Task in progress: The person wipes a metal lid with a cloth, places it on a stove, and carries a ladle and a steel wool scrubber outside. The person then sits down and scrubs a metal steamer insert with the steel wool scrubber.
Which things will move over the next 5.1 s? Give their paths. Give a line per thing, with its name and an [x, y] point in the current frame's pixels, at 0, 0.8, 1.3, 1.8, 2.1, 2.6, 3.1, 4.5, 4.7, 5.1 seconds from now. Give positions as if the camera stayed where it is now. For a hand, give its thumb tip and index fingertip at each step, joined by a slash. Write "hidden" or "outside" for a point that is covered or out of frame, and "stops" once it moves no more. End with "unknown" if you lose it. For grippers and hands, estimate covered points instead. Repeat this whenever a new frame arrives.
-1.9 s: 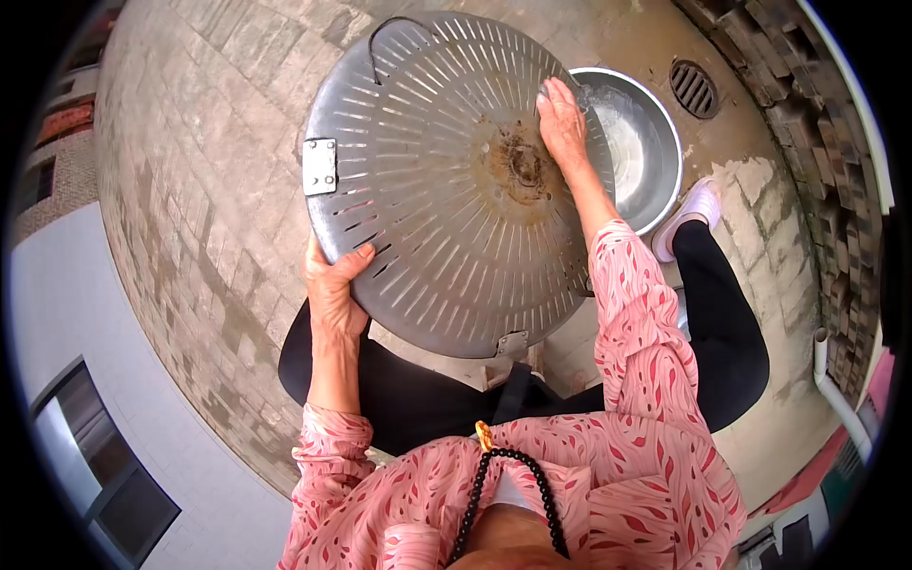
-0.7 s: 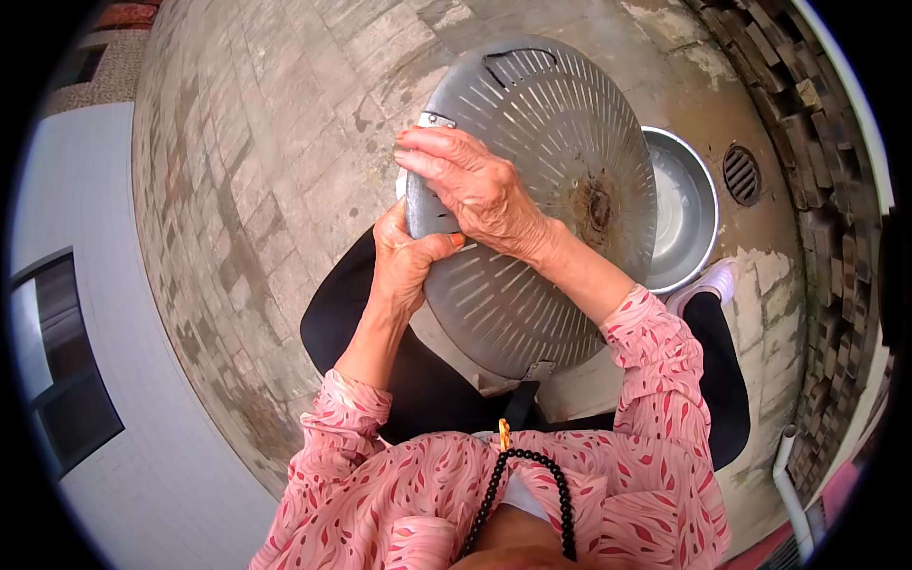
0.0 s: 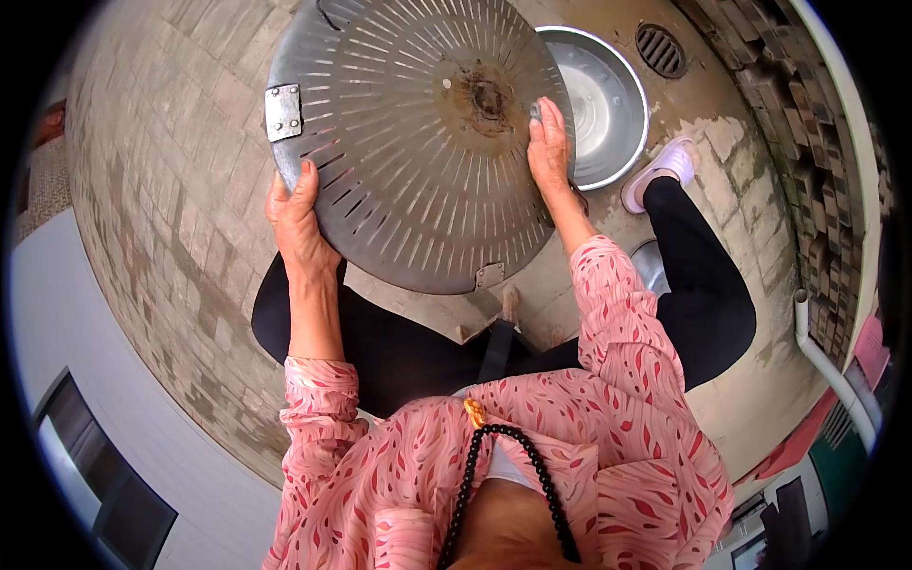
round slotted metal steamer insert: [425, 125] [440, 111] [432, 98] [432, 98] [435, 92] [422, 105] [424, 115] [417, 140] [410, 142] [412, 134]
gray steel wool scrubber: [536, 113] [549, 61] [451, 142] [463, 146] [494, 162] [457, 184] [427, 167] [364, 220] [437, 121] [389, 181]
left hand: [307, 163]/[312, 144] [326, 176]/[305, 160] [320, 171]/[300, 155] [325, 170]/[310, 155] [329, 167]/[312, 152] [318, 165]/[313, 153] [320, 166]/[323, 157] [330, 164]/[333, 160] [333, 168]/[333, 161] [324, 170]/[326, 161]
right hand: [525, 118]/[529, 96] [547, 68]/[548, 56] [473, 153]/[472, 131] [484, 154]/[485, 129] [493, 171]/[500, 147] [465, 199]/[463, 175] [443, 177]/[439, 148] [388, 206]/[382, 193] [432, 135]/[432, 124] [402, 192]/[396, 182]

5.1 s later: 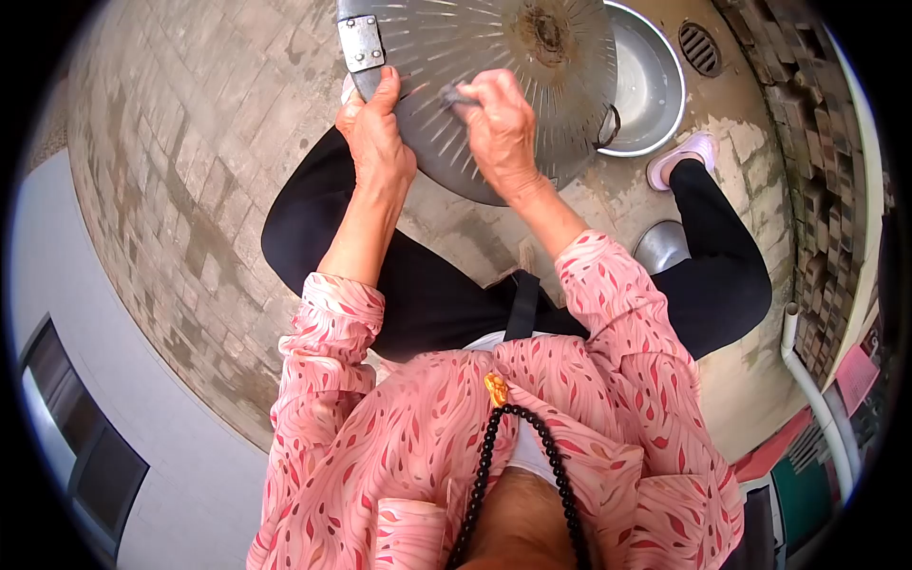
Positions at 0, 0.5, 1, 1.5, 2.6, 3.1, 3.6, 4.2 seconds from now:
round slotted metal steamer insert: [492, 54] [485, 52] [489, 52] [484, 57] [493, 61] [485, 47] [502, 70] [488, 76]
gray steel wool scrubber: [456, 97] [465, 84] [462, 39] [460, 41] [557, 71] [549, 38] [438, 79] [518, 58]
left hand: [388, 71]/[388, 65] [384, 76]/[389, 70] [384, 73]/[390, 64] [373, 75]/[390, 75] [366, 72]/[386, 84] [357, 50]/[390, 45] [395, 61]/[400, 57] [390, 75]/[390, 68]
right hand: [466, 111]/[466, 98] [483, 85]/[488, 75] [460, 48]/[463, 36] [485, 43]/[490, 35] [544, 80]/[552, 77] [551, 48]/[560, 44] [460, 91]/[465, 80] [515, 68]/[519, 61]

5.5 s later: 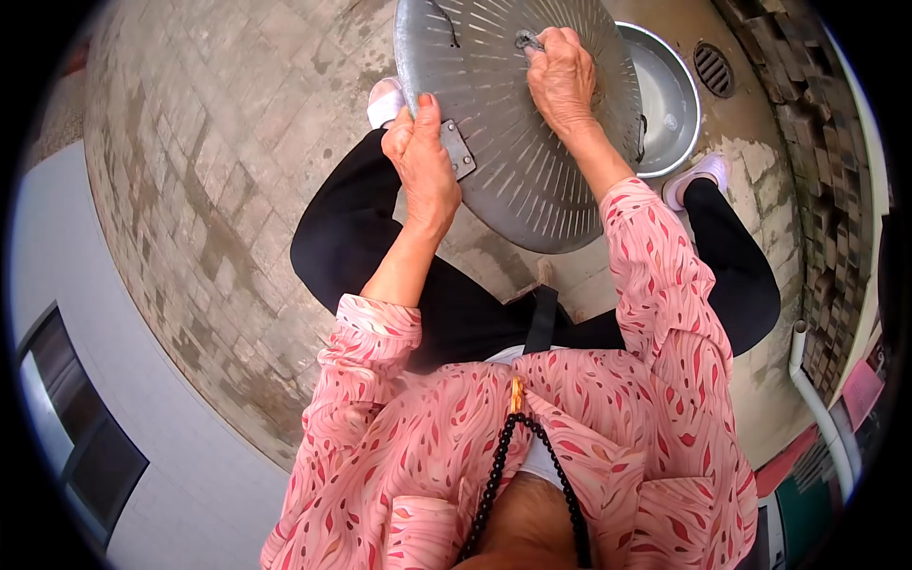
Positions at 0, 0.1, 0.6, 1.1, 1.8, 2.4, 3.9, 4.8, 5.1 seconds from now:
round slotted metal steamer insert: [520, 97] [525, 96] [498, 97] [493, 93] [495, 92] [496, 97] [492, 104] [541, 117] [542, 116]
gray steel wool scrubber: [527, 43] [456, 66] outside [386, 95] [396, 93] [527, 86] [559, 22] [458, 105] [545, 78]
left hand: [431, 101]/[443, 105] [448, 102]/[448, 102] [463, 116]/[450, 98] [456, 110]/[443, 96] [450, 114]/[443, 100] [433, 80]/[431, 71] [442, 98]/[451, 93] [438, 101]/[449, 117] [436, 101]/[448, 105]
right hand: [521, 52]/[525, 45] [481, 63]/[484, 52] [427, 9]/[421, 1] [395, 67]/[385, 58] [407, 80]/[391, 71] [535, 92]/[532, 79] [543, 31]/[550, 25] [494, 104]/[493, 95] [542, 90]/[547, 88]

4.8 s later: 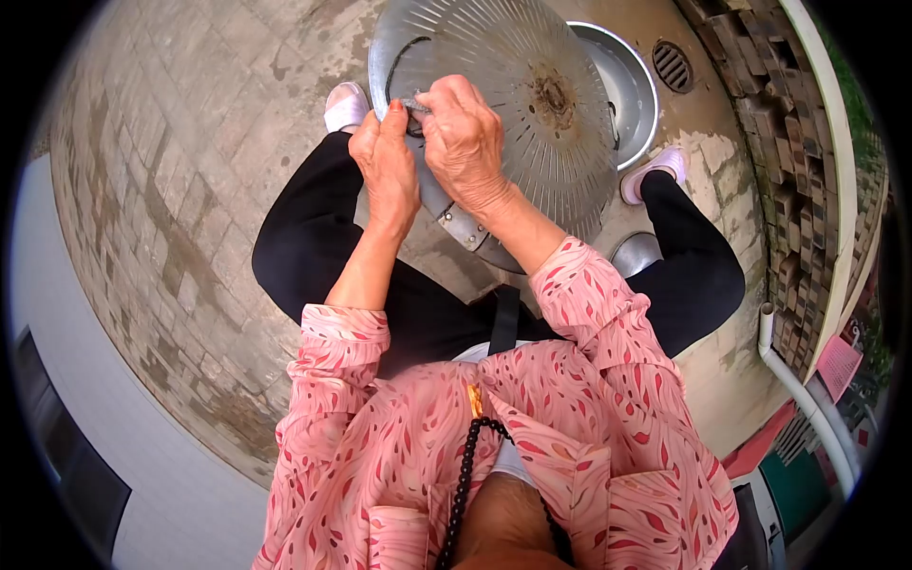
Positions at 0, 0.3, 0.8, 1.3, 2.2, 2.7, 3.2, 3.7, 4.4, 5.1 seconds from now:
round slotted metal steamer insert: [499, 117] [499, 116] [501, 114] [493, 114] [490, 120] [470, 79] [477, 102] [476, 108] [473, 116] [481, 105]
gray steel wool scrubber: [416, 107] [503, 78] [462, 124] [470, 66] [512, 79] [507, 52] [451, 94] [475, 75] [485, 73] [373, 72]
left hand: [396, 104]/[407, 120] [394, 104]/[406, 108] [388, 107]/[399, 115] [390, 111]/[402, 116] [399, 99]/[399, 102] [422, 149]/[414, 122] [429, 149]/[426, 126] [434, 148]/[425, 125] [427, 147]/[419, 119] [444, 134]/[432, 112]
right hand: [452, 105]/[451, 96] [499, 90]/[505, 88] [491, 123]/[496, 118] [479, 74]/[486, 70] [515, 86]/[524, 79] [505, 63]/[513, 55] [454, 104]/[457, 94] [481, 78]/[487, 72] [472, 79]/[481, 72] [396, 67]/[389, 57]

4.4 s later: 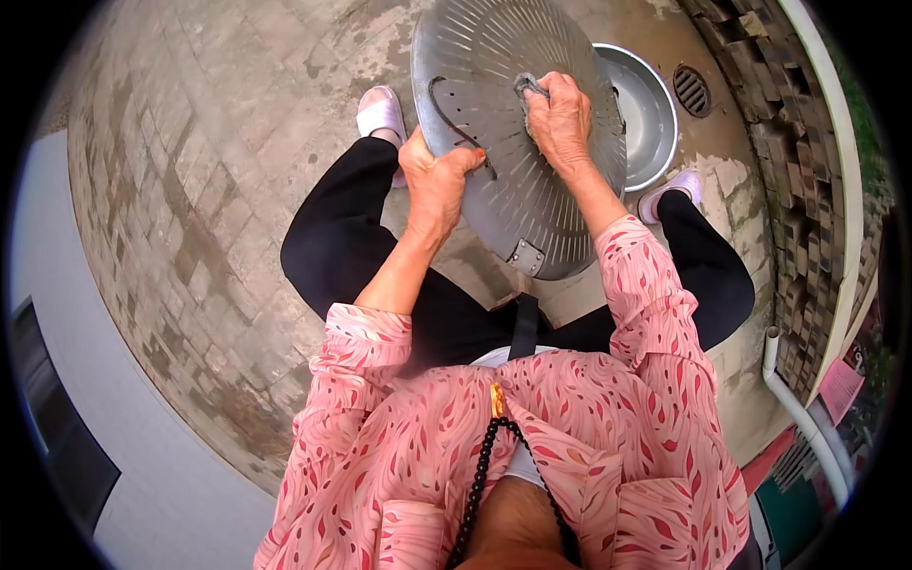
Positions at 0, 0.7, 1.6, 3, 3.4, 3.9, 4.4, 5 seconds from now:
gray steel wool scrubber: [529, 87] [432, 74] [406, 23] [505, 122] [557, 111] [486, 136] [512, 108] [481, 97]
left hand: [476, 150]/[469, 124] [492, 139]/[483, 118] [474, 141]/[467, 119] [449, 89]/[454, 96] [456, 146]/[450, 130] [449, 127]/[449, 121] stops
right hand: [516, 92]/[524, 86] [454, 72]/[449, 62] [423, 29]/[418, 25] [516, 128]/[514, 114] [558, 114]/[561, 109] [495, 139]/[495, 134] [511, 118]/[517, 113] [499, 99]/[506, 93]

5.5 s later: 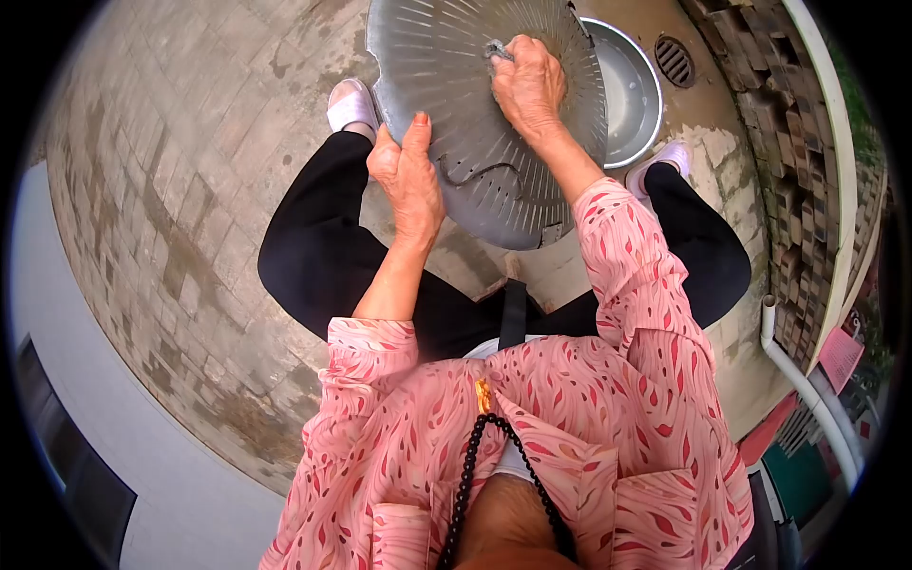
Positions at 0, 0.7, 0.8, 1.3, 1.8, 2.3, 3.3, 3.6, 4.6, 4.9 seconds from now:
round slotted metal steamer insert: [490, 94] [489, 95] [490, 97] [499, 93] [511, 95] [502, 91] [476, 100] [467, 104] [484, 122] [485, 116]
gray steel wool scrubber: [497, 51] [461, 54] [384, 81] [539, 86] [539, 109] [490, 183] [381, 111] [377, 117] [467, 106] [480, 107]
left hand: [421, 116]/[423, 111] [418, 109]/[425, 114] [408, 112]/[419, 123] [401, 118]/[406, 110] [404, 112]/[409, 103] [400, 109]/[407, 102] [448, 129]/[436, 114] [439, 127]/[430, 119] [414, 108]/[409, 92] [434, 139]/[412, 133]
right hand: [490, 62]/[501, 59] [458, 61]/[468, 58] [413, 74]/[422, 68] [532, 100]/[536, 95] [538, 120]/[543, 119] [502, 179]/[506, 169] [401, 91]/[379, 83] [393, 101]/[376, 94] [478, 109]/[474, 97] [487, 111]/[486, 100]

